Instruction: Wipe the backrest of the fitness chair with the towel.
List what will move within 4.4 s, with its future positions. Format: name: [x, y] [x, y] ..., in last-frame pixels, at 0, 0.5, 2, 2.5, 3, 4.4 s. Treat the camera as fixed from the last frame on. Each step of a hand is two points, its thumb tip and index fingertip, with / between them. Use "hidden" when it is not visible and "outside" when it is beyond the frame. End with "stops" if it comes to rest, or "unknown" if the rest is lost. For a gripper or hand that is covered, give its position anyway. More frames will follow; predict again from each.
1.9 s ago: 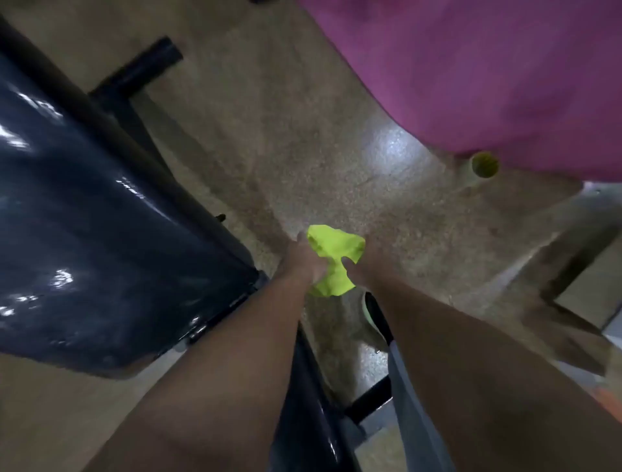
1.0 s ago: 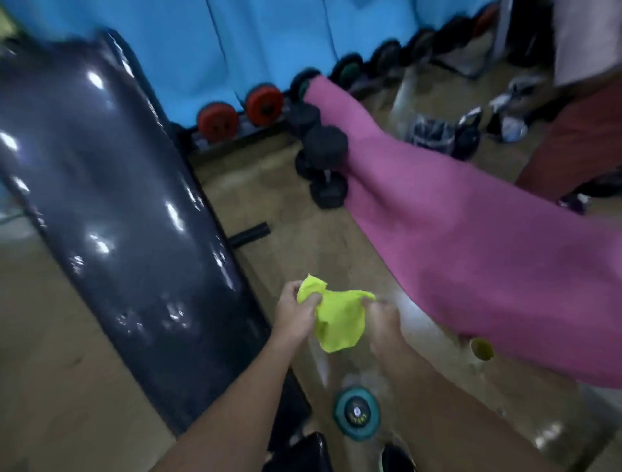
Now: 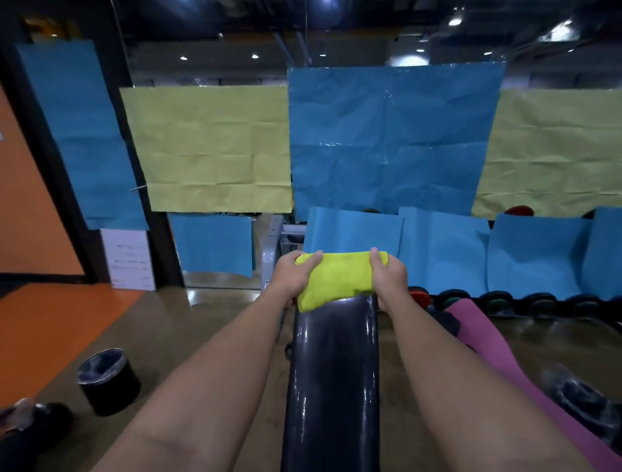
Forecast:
yellow towel: [338, 276] [348, 309] [351, 311] [350, 309] [345, 313] [351, 311]
left hand: [321, 253]/[315, 267] [332, 287]/[326, 298] [304, 283]/[307, 297] [300, 283]/[304, 295] [298, 282]/[303, 295] [298, 284]/[309, 296]
right hand: [375, 249]/[373, 266] [360, 291]/[377, 295] [336, 310]/[353, 288] [347, 298]/[352, 283] [338, 308]/[342, 290] [343, 302]/[352, 286]

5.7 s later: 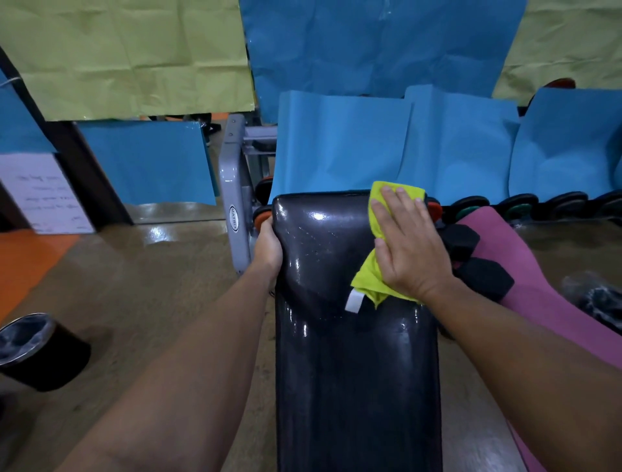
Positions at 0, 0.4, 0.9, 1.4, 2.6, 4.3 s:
yellow towel: [388, 246] [379, 246] [363, 241] [364, 247] [321, 255] [305, 275]
left hand: [274, 217]/[295, 226] [277, 216]/[296, 226] [278, 215]/[295, 225] [277, 216]/[295, 226] [277, 219]/[297, 226] [277, 257]/[293, 259]
right hand: [378, 241]/[377, 204] [368, 239]/[365, 204] [350, 236]/[357, 198] [351, 234]/[352, 200] [311, 244]/[311, 206] [295, 271]/[291, 234]

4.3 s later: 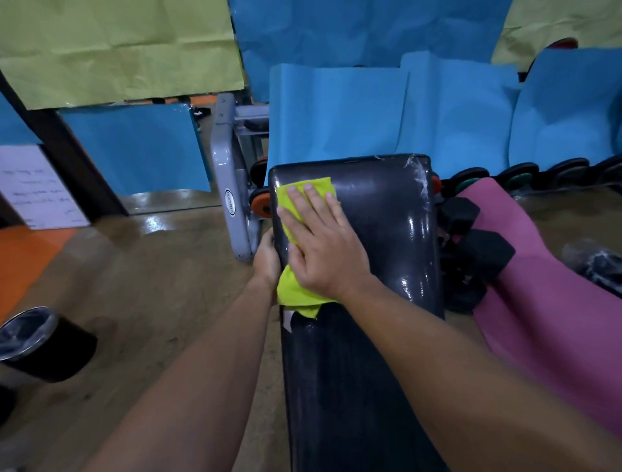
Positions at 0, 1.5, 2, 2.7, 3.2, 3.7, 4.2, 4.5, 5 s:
yellow towel: [306, 247] [398, 229] [354, 255] [368, 254] [360, 274] [361, 275] [342, 261] [332, 280] [325, 280]
left hand: [276, 232]/[293, 233] [278, 231]/[302, 238] [277, 232]/[302, 238] [280, 273]/[303, 281] stops
right hand: [295, 243]/[288, 205] [382, 214]/[394, 173] [333, 244]/[340, 200] [349, 241]/[360, 199] [343, 262]/[349, 218] [350, 260]/[342, 225] [334, 247]/[330, 206] [325, 268]/[315, 229] [315, 268]/[308, 230]

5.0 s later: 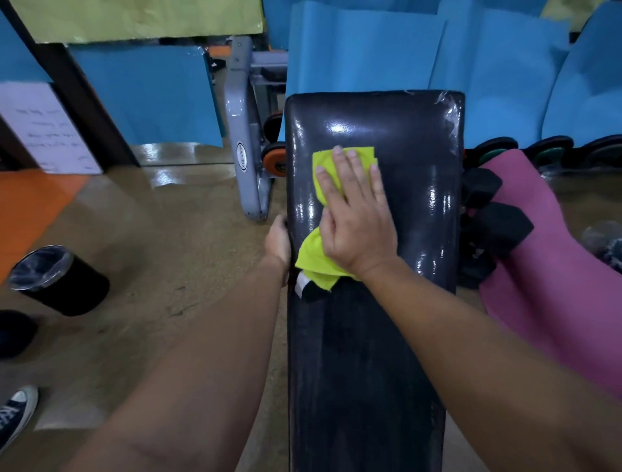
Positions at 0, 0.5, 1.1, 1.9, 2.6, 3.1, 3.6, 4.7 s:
yellow towel: [338, 219] [333, 220] [313, 232] [351, 231] [385, 239] [412, 247] [426, 249] [392, 250]
right hand: [329, 205]/[325, 164] [324, 205]/[318, 167] [297, 226]/[291, 194] [341, 216]/[334, 181] [375, 224]/[393, 178] [399, 230]/[407, 186] [418, 231]/[430, 188] [375, 232]/[385, 191]

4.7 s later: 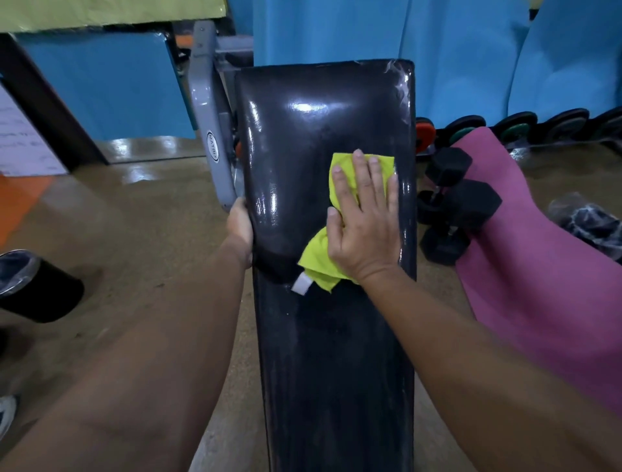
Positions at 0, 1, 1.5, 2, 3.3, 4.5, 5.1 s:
yellow towel: [351, 222] [387, 227] [363, 246] [332, 254] [326, 259] [273, 274] [294, 295]
left hand: [254, 197]/[274, 202] [253, 195]/[271, 201] [255, 205]/[277, 212] [256, 231]/[281, 234] [256, 232]/[280, 233] [256, 231]/[272, 237] [257, 230]/[279, 233]
right hand: [333, 205]/[340, 163] [379, 208]/[395, 169] [348, 231]/[357, 188] [316, 240]/[318, 198] [328, 245]/[316, 210] [261, 262]/[252, 233] [289, 280]/[277, 251]

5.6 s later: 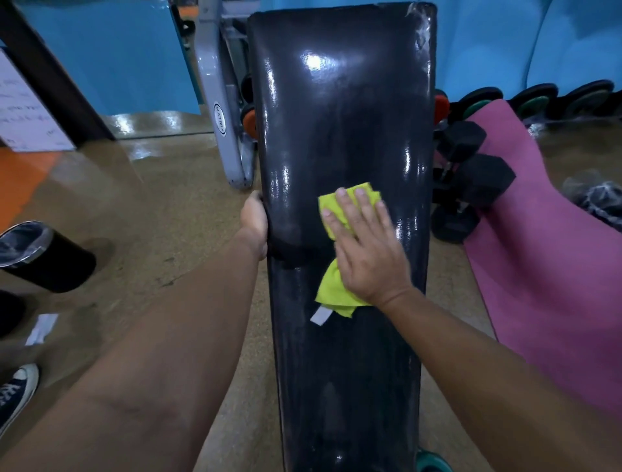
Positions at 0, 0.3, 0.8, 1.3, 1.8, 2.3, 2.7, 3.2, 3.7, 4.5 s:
yellow towel: [348, 250] [356, 248] [371, 248] [383, 236] [397, 241] [399, 250] [392, 256] [384, 264] [384, 278] [378, 278]
left hand: [267, 193]/[291, 195] [269, 191]/[290, 193] [269, 191]/[289, 195] [267, 193]/[287, 196] [265, 224]/[300, 229] [266, 221]/[295, 227] [266, 222]/[295, 228] [267, 223]/[298, 230] stops
right hand: [341, 233]/[332, 201] [346, 231]/[343, 194] [361, 233]/[363, 195] [373, 218]/[378, 179] [379, 225]/[394, 186] [387, 231]/[408, 194] [385, 240]/[400, 202] [376, 249]/[379, 211] [374, 262]/[374, 225] [363, 264]/[366, 227]

